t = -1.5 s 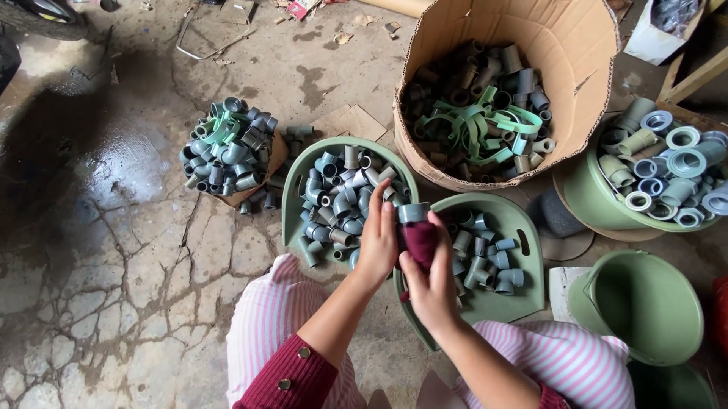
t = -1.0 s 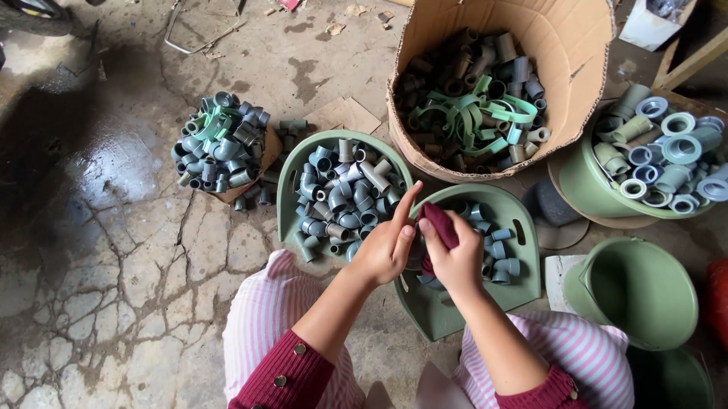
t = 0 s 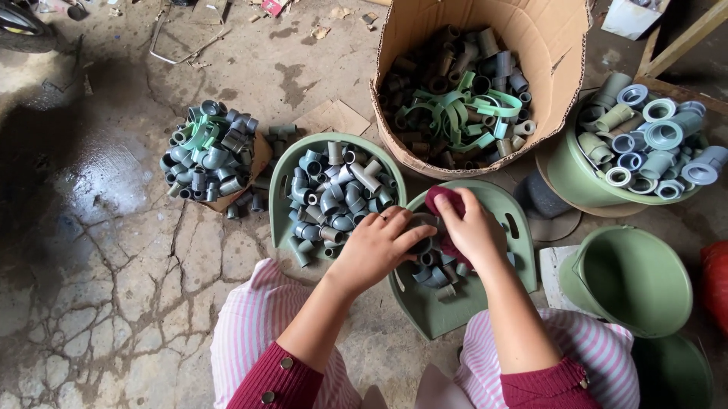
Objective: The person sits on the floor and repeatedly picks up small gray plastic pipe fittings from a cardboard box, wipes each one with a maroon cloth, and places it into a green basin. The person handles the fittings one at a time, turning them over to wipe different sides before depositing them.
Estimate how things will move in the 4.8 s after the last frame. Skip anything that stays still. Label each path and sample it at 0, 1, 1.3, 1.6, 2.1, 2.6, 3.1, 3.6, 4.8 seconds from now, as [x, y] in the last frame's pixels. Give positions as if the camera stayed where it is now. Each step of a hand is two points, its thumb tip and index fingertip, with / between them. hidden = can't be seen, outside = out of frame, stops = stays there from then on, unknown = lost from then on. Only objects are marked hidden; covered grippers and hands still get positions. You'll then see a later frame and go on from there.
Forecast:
maroon cloth: [445, 211] [445, 246] [470, 267] [462, 272] [439, 220] [430, 222] [413, 273] [461, 284] [463, 271]
gray elbow pipe fitting: [422, 233] [418, 252] [426, 245] [442, 220] [416, 239] [396, 205] [398, 254] [418, 245] [435, 252]
left hand: [420, 258]/[429, 223] [425, 252]/[419, 221] [428, 278]/[432, 230] [422, 260]/[441, 258] [427, 263]/[425, 209] [411, 221]/[391, 182] [403, 217]/[402, 233] [423, 237]/[430, 214] [437, 257]/[432, 231]
right hand: [437, 195]/[452, 192] [445, 255]/[433, 249] [440, 237]/[439, 249] [448, 229]/[440, 236] [430, 229]/[430, 225] [421, 208]/[421, 222] [407, 281]/[417, 274] [433, 282]/[454, 276] [460, 234]/[443, 235]

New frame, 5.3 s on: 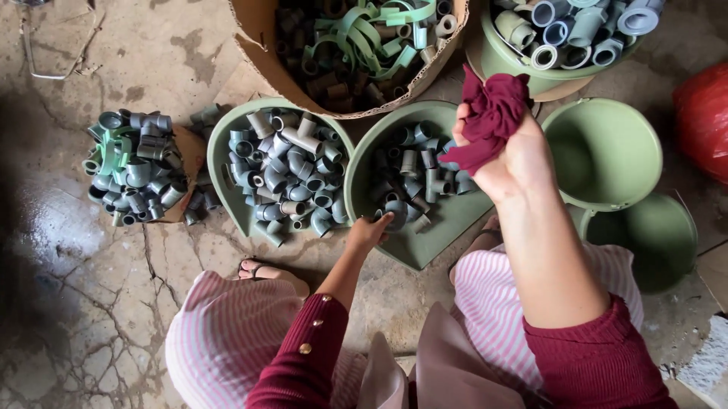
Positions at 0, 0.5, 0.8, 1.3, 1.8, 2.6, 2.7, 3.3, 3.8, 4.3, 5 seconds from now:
maroon cloth: [491, 116] [403, 99] [353, 149] [360, 160] [364, 162] [317, 223] [313, 235] [345, 200] [313, 204] [337, 200] [313, 194]
gray-green straight pipe coupling: hidden hidden hidden hidden hidden [296, 190] [297, 194] [319, 194] [294, 195] [313, 198] [282, 192]
left hand: [392, 215]/[384, 228] [305, 144]/[316, 136] [285, 43]/[299, 41] [326, 78]/[334, 73] [329, 79]/[331, 66] [297, 204]/[291, 172] [295, 209]/[294, 180] [296, 190]/[319, 163] [285, 190]/[303, 179] [301, 208]/[307, 179] [296, 190]/[312, 178]
right hand: [509, 90]/[484, 93] [388, 105]/[401, 87] [368, 172]/[355, 116] [391, 159]/[361, 117] [387, 167]/[370, 135] [322, 241]/[313, 207] [316, 255]/[300, 228] [339, 185]/[350, 169] [300, 193]/[316, 174] [330, 179]/[348, 166] [358, 385]/[298, 400]

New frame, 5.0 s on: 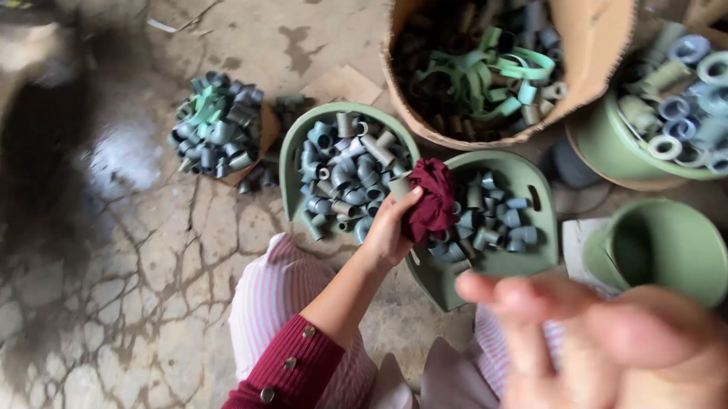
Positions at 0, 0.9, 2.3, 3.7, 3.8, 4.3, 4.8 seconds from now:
maroon cloth: [430, 200] [416, 199] [432, 223] [483, 215] [508, 212] [447, 214] [463, 234]
gray-green straight pipe coupling: [402, 189] [401, 185] hidden [437, 192] [428, 186] [425, 212] [444, 225]
left hand: [420, 191]/[430, 186] [404, 189]/[406, 166] [420, 196]/[427, 193] [421, 208]/[422, 187] [419, 202]/[412, 168] [434, 228]/[429, 179] [450, 240]/[448, 231]
right hand: [612, 362]/[597, 349] [411, 235]/[417, 196] [420, 236]/[428, 216] [519, 187]/[492, 183] [546, 197]/[524, 185] [429, 237]/[452, 195] [446, 257]/[460, 235]

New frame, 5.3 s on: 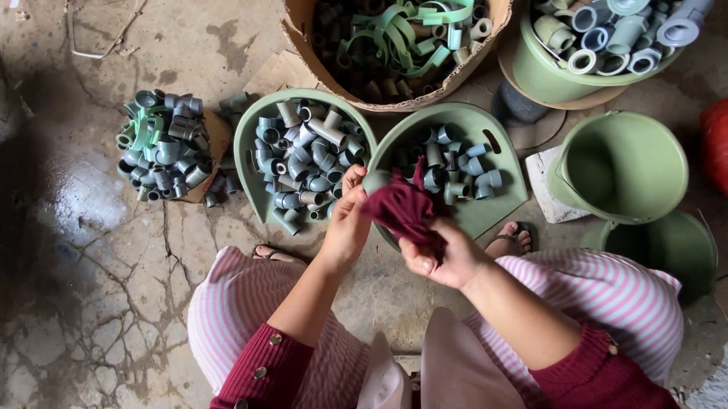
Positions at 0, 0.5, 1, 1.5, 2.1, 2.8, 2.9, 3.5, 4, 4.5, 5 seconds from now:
maroon cloth: [405, 212] [573, 106] [564, 36] [424, 95] [418, 89] [413, 90] [423, 76] [388, 180] [422, 141] [383, 185] [363, 180]
gray-green straight pipe coupling: [377, 183] [413, 184] hidden hidden hidden hidden hidden hidden hidden hidden hidden
glossy blue-gray elbow pipe fitting: hidden hidden hidden hidden hidden outside outside [390, 72] [368, 163] [366, 156] [354, 205]
left hand: [372, 193]/[386, 196] [406, 192]/[404, 196] [346, 79]/[344, 63] [384, 19]/[379, 14] outside outside outside [387, 178]/[372, 137] [342, 199]/[322, 159] [353, 186]/[341, 151] [348, 194]/[354, 180]
right hand: [427, 209]/[417, 226] [596, 90]/[559, 113] [531, 47]/[535, 49] [413, 111]/[424, 90] [419, 109]/[422, 74] [418, 102]/[421, 84] [419, 89]/[431, 76] [367, 198]/[389, 141] [410, 180]/[412, 156] [374, 146]/[374, 154] [344, 257]/[329, 178]

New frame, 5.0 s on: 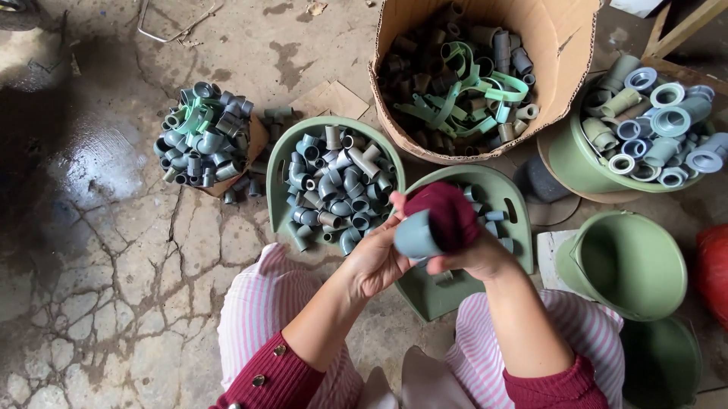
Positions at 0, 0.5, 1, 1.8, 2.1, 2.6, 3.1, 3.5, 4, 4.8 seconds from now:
maroon cloth: [446, 215] [422, 235] [417, 231] [446, 224] [431, 244] [443, 245] [465, 227] [446, 238] [434, 240] [443, 283]
glossy blue-gray elbow pipe fitting: [419, 235] [384, 216] [388, 218] [406, 239] [391, 260] [415, 248] [432, 204] [396, 191] [400, 243] [414, 237]
left hand: [407, 223]/[414, 212] [358, 198]/[389, 201] [363, 190]/[398, 202] [368, 202]/[407, 227] [404, 197]/[428, 257] [405, 216]/[399, 243] [407, 219]/[405, 190] [411, 216]/[394, 182] [405, 212]/[396, 251] [402, 243]/[406, 218]
right hand: [416, 279]/[408, 205] [398, 232]/[410, 203] [385, 253]/[424, 188] [417, 231]/[421, 218] [420, 260]/[419, 228] [425, 245]/[431, 263] [438, 230]/[443, 240] [431, 240]/[438, 246] [430, 242]/[438, 227] [436, 241]/[427, 262]

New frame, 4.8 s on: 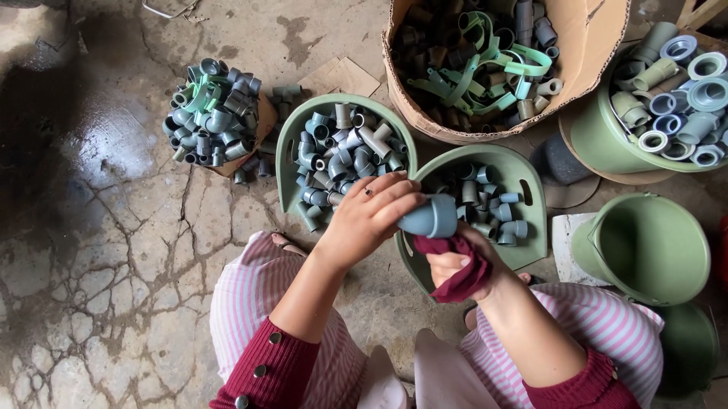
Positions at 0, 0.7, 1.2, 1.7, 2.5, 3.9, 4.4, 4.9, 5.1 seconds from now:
maroon cloth: [457, 264] [418, 220] [474, 186] [424, 217] [569, 189] [496, 181] [533, 143] [486, 184] [451, 207]
glossy blue-gray elbow pipe fitting: [429, 216] [411, 187] [424, 189] [446, 173] [433, 261] [444, 247] stops
small dark gray pipe fitting: hidden hidden hidden hidden hidden hidden [490, 80] [458, 171] [424, 180]
left hand: [416, 222]/[421, 195] [411, 231]/[406, 174] [434, 224]/[422, 169] [417, 177]/[446, 186] [441, 248]/[426, 255] [461, 70]/[460, 67] [481, 84]/[479, 65] [475, 185]/[462, 164] [435, 197]/[428, 172]
right hand: [450, 221]/[441, 242] [397, 237]/[406, 186] [451, 189]/[480, 146] [420, 231]/[417, 197] [567, 191]/[578, 190] [502, 207]/[507, 191] [527, 152]/[529, 145] [458, 191]/[475, 178] [438, 198]/[450, 194]

